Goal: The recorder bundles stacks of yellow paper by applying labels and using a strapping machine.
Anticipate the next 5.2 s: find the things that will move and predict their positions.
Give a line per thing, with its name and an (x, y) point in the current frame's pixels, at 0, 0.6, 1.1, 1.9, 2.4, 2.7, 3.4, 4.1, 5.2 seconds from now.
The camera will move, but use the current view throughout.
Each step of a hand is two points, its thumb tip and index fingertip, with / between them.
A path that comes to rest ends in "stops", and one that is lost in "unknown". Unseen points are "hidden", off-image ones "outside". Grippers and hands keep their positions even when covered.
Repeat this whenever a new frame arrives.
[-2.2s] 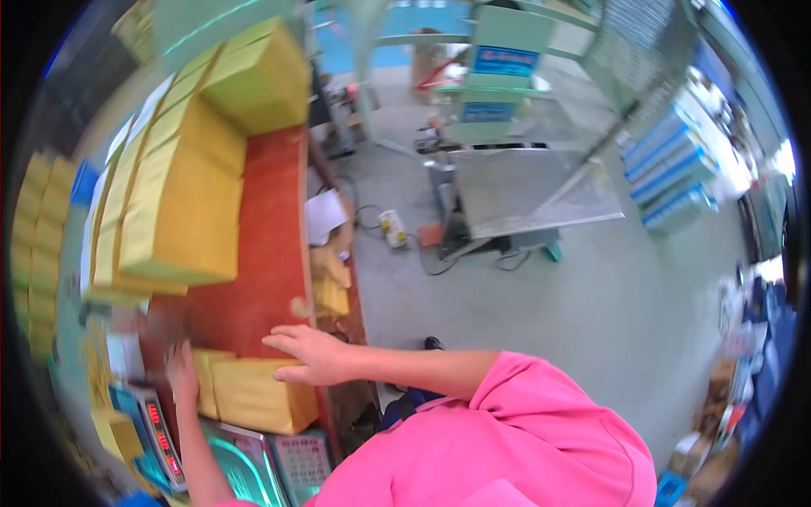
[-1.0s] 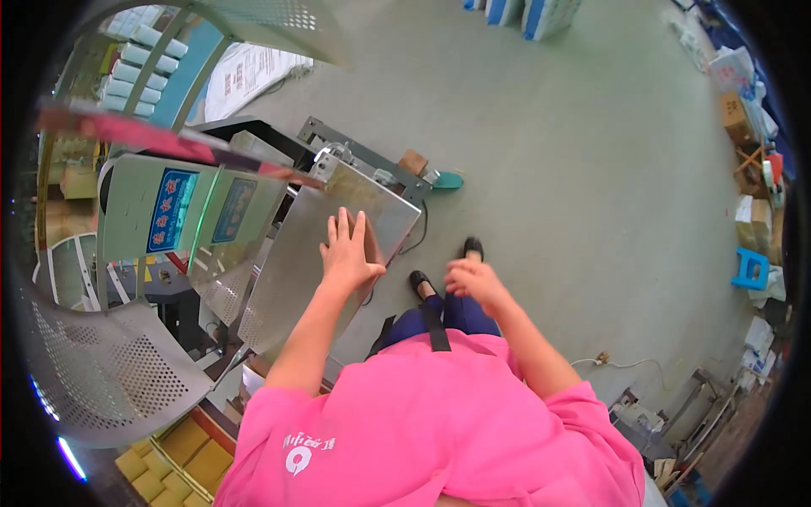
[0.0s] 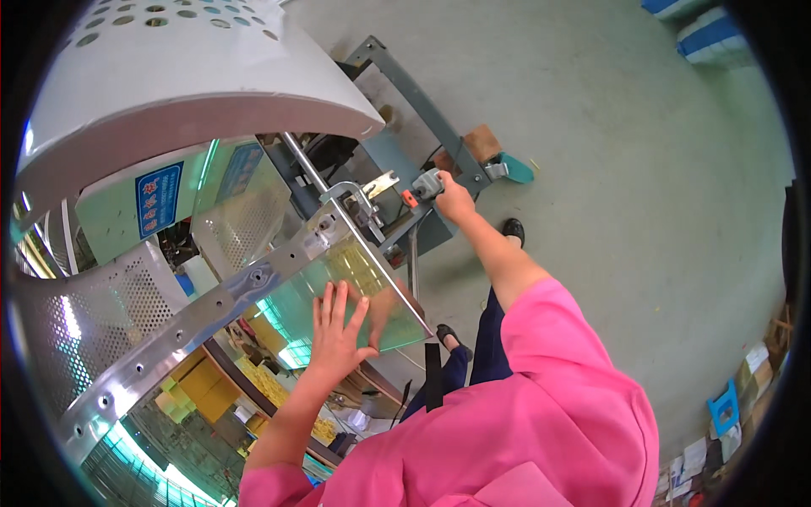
small bunch of white paper sheets: (253, 317) (253, 317) (253, 317) (253, 317) (253, 301) (253, 303) (273, 401) (293, 468) (297, 463)
left hand: (372, 354)/(367, 300) (412, 330)/(394, 287) (365, 414)/(365, 412) (317, 381)/(319, 378) (264, 300)/(261, 300) (268, 306)/(263, 305) (290, 400)/(295, 395) (300, 469)/(302, 469) (292, 460)/(294, 458)
right hand: (447, 194)/(440, 168) (528, 289)/(534, 279) (411, 338)/(414, 334) (270, 295)/(274, 290) (268, 289)/(273, 286) (269, 291)/(271, 289) (281, 386)/(280, 384) (287, 457)/(285, 453) (283, 456)/(285, 452)

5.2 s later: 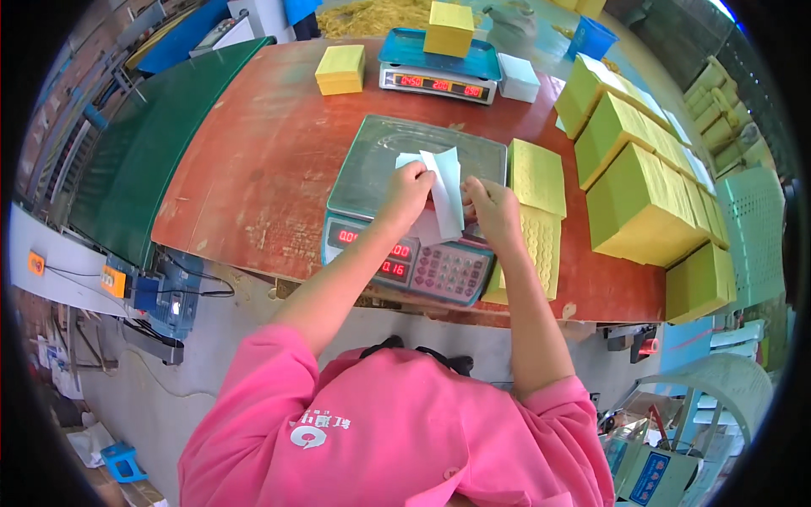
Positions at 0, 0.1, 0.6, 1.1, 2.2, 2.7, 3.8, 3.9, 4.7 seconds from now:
tall stack of yellow paper: (632, 209) (632, 209) (632, 209) (632, 209) (632, 209) (632, 209) (627, 218) (629, 227) (622, 368)
white paper label sheet: (442, 193) (441, 196) (399, 196) (329, 214) (634, 170) (630, 172) (630, 194) (633, 204) (638, 332)
white paper label sheet: hidden hidden (432, 183) (477, 159) (596, 276) (597, 277) (608, 307) (604, 331) (590, 410)
left hand: (433, 174)/(431, 185) (430, 175)/(431, 185) (383, 174)/(387, 183) (306, 198)/(315, 184) (623, 149)/(619, 151) (621, 153)/(617, 153) (644, 180)/(642, 172) (644, 190)/(644, 182) (656, 334)/(657, 320)
right hand: (466, 187)/(466, 196) (462, 187)/(462, 194) (457, 187)/(466, 194) (504, 176)/(503, 173) (609, 285)/(609, 292) (608, 287)/(609, 293) (615, 315)/(614, 306) (611, 327)/(609, 320) (588, 427)/(594, 415)

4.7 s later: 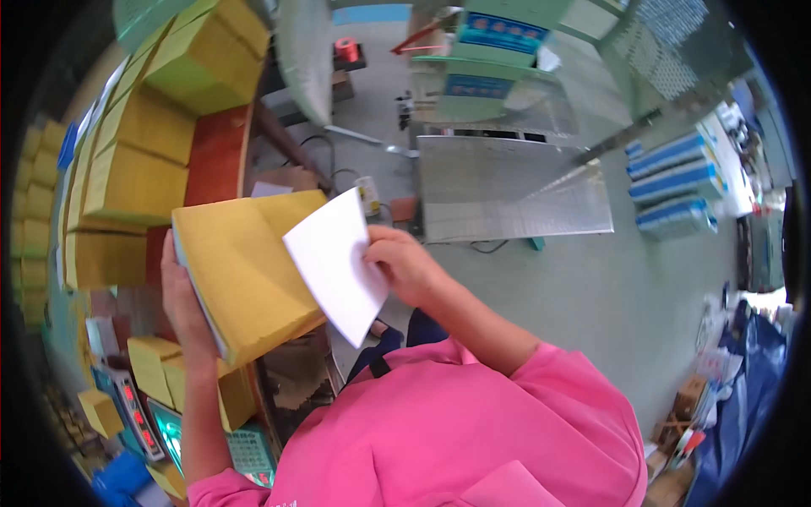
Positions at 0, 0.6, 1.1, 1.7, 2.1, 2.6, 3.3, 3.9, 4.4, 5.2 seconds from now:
tall stack of yellow paper: (251, 273) (543, 203) (527, 209) (528, 211) (532, 210) (539, 206) (541, 209) (550, 168) (549, 168) (547, 186)
white paper label sheet: (194, 289) (506, 223) (478, 225) hidden hidden hidden hidden hidden hidden (502, 186)
white paper label sheet: (338, 265) (597, 208) (570, 213) hidden hidden hidden hidden hidden hidden hidden
left hand: (183, 264)/(184, 229) (513, 193)/(498, 172) (481, 200)/(475, 195) (476, 207)/(477, 206) (478, 207)/(475, 204) (480, 208)/(474, 202) (483, 197)/(485, 194) (515, 185)/(505, 173) (503, 192)/(495, 177) (511, 177)/(503, 186)
right hand: (367, 257)/(350, 247) (608, 206)/(593, 198) (575, 214)/(563, 208) (571, 211)/(562, 200) (575, 202)/(566, 193) (590, 190)/(574, 189) (586, 191)/(572, 192) (593, 172)/(586, 164) (599, 169)/(593, 162) (591, 178)/(578, 179)

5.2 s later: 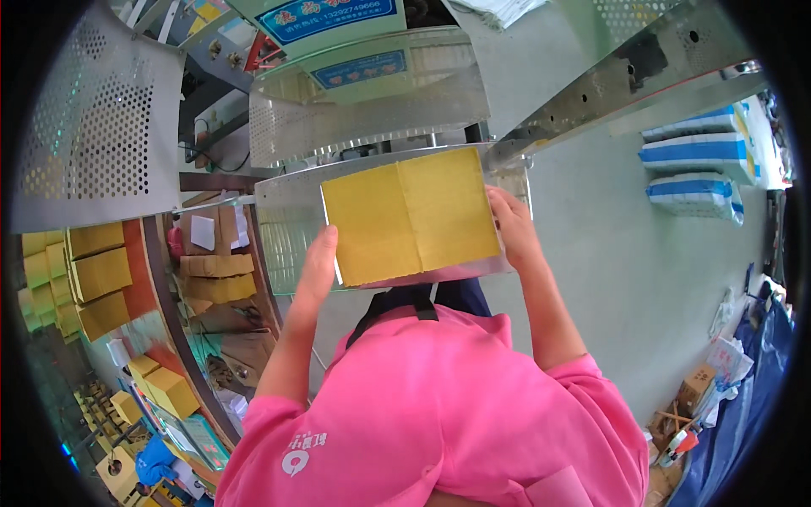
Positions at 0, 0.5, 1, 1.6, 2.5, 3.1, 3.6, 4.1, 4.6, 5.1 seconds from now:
tall stack of yellow paper: (409, 215) (413, 217) (414, 216) (416, 191) (418, 143) (416, 142) (403, 144) (387, 147) (418, 140) (419, 138)
left hand: (330, 228)/(347, 223) (328, 232)/(347, 223) (327, 225)/(351, 215) (330, 194)/(350, 175) (354, 144)/(363, 130) (353, 145)/(368, 140) (336, 149)/(353, 140) (329, 146)/(345, 137) (351, 148)/(365, 142) (360, 138)/(372, 133)
right hand: (491, 194)/(476, 192) (497, 197)/(483, 192) (490, 199)/(478, 189) (496, 168)/(478, 152) (495, 134)/(481, 120) (493, 131)/(479, 116) (474, 137)/(472, 121) (451, 129)/(450, 119) (487, 129)/(474, 112) (492, 126)/(474, 120)

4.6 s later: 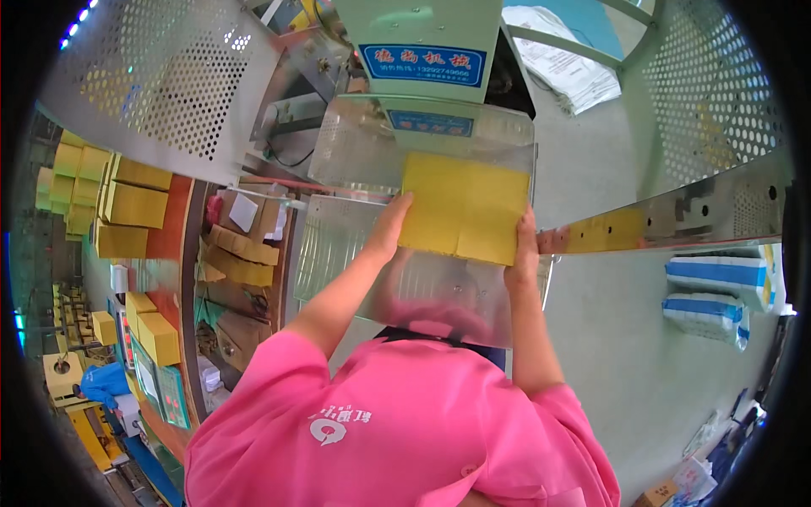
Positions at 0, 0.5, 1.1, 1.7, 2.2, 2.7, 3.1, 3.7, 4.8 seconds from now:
tall stack of yellow paper: (464, 208) (465, 206) (471, 204) (417, 266) (421, 272) (418, 269) (423, 277) (429, 274) (629, 410)
white paper label sheet: hidden hidden hidden (476, 253) (477, 251) (477, 249) hidden hidden (630, 426)
left hand: (405, 196)/(417, 193) (415, 191)/(427, 188) (423, 187)/(439, 186) (364, 266)/(375, 267) (362, 271)/(364, 265) (342, 247)/(353, 250) (366, 240)/(384, 248) (364, 241)/(383, 242) (650, 377)/(643, 386)
right hand: (525, 216)/(519, 196) (530, 214)/(517, 203) (531, 215)/(523, 206) (477, 266)/(479, 254) (489, 264)/(488, 256) (479, 262)/(482, 259) (490, 272)/(481, 263) (494, 278)/(486, 268) (635, 427)/(631, 420)

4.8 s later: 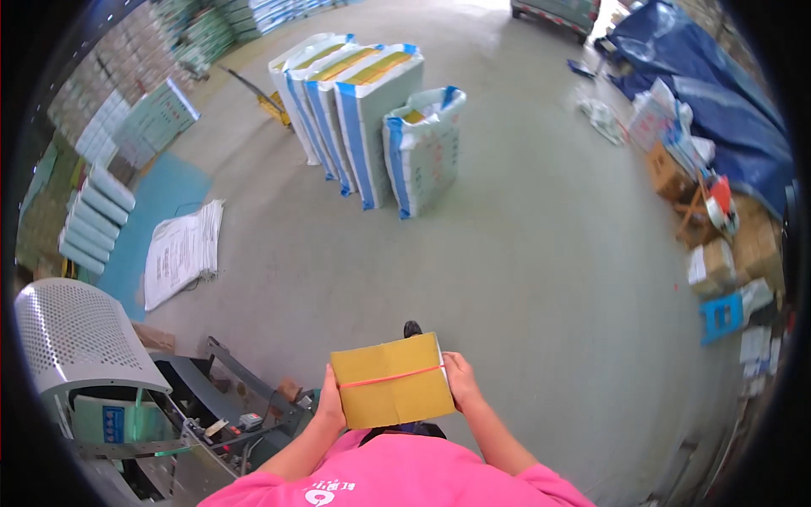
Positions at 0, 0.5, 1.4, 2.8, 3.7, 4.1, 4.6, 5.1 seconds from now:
tall stack of yellow paper: (392, 380) (448, 267) (455, 224) hidden hidden hidden hidden hidden
left hand: (330, 364)/(358, 361) (417, 258)/(422, 267) (442, 230)/(441, 243) (505, 431)/(507, 426) outside unknown
right hand: (444, 356)/(440, 354) (479, 245)/(472, 252) (468, 210)/(469, 214) (417, 338)/(414, 339) outside unknown

